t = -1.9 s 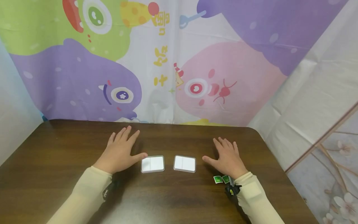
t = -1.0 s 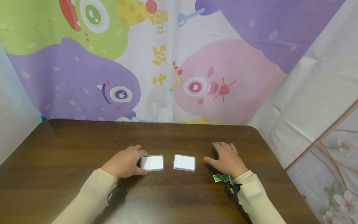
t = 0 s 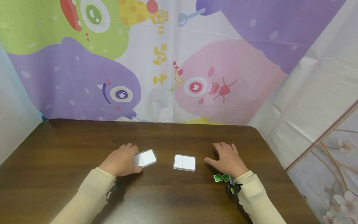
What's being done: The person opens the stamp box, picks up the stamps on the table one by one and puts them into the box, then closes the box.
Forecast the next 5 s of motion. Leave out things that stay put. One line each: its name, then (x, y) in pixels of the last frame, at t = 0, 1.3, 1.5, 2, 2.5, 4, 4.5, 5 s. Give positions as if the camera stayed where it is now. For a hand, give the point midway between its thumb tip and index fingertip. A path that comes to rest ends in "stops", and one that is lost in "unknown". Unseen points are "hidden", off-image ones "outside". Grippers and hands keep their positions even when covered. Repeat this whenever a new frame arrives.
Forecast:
white stamp box base: (145, 159) (143, 154) (144, 154) (138, 151) stops
white stamp box base: (185, 162) (185, 162) (185, 162) (185, 162) (185, 162) (180, 168) (176, 172) (173, 174)
clear plastic lid: (145, 158) (143, 153) (144, 154) (138, 151) stops
clear plastic lid: (185, 162) (185, 162) (185, 162) (185, 162) (185, 162) (180, 167) (176, 171) (173, 174)
left hand: (139, 161) (149, 153) (150, 155) (151, 157) (152, 159) (157, 161) (160, 164) (162, 169)

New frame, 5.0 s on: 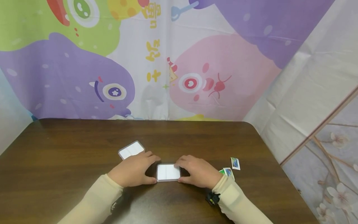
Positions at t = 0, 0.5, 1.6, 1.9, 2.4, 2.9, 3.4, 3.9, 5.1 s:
clear plastic lid: (168, 172) (167, 172) (166, 171) (166, 171) (166, 172) (165, 172) (165, 172) (166, 171) (176, 157)
right hand: (175, 171) (174, 171) (171, 168) (170, 169) (170, 170) (169, 169) (169, 169) (169, 168) (180, 156)

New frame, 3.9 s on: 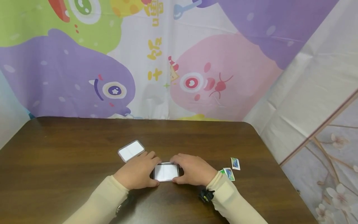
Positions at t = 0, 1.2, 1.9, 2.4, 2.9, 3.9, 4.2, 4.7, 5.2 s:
clear plastic lid: (167, 171) (177, 157) (186, 150) (193, 149) (195, 151) stops
right hand: (169, 168) (181, 156) (189, 149) (196, 149) (197, 151) (203, 158) (210, 167) stops

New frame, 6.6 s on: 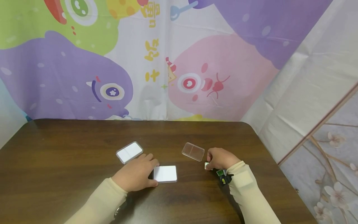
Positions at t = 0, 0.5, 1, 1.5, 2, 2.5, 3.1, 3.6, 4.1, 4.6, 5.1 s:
green postage stamp: (208, 166) (207, 166) (208, 162) (206, 154) (205, 154) (204, 153) (206, 153) (204, 155) (205, 155) (202, 155) (202, 156)
right hand: (205, 163) (205, 163) (206, 160) (203, 151) stops

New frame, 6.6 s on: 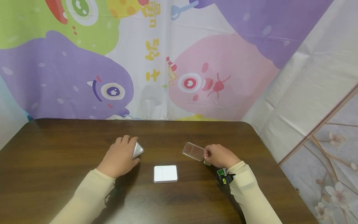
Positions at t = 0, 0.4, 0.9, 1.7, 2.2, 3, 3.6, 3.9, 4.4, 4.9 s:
clear plastic lid: (138, 149) (135, 149) (134, 149) (134, 149) (133, 143) (168, 146) (167, 149) stops
left hand: (139, 148) (132, 149) (132, 153) (132, 152) (133, 142) (165, 143) (165, 146) (165, 146) (165, 142) (156, 161)

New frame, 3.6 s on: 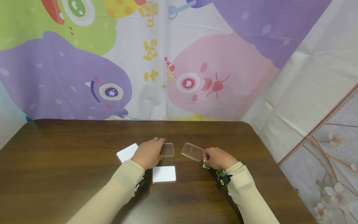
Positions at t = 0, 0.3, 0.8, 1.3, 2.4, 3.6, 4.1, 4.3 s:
left hand: (163, 147) (164, 147) (164, 142) (154, 162) (154, 173) stops

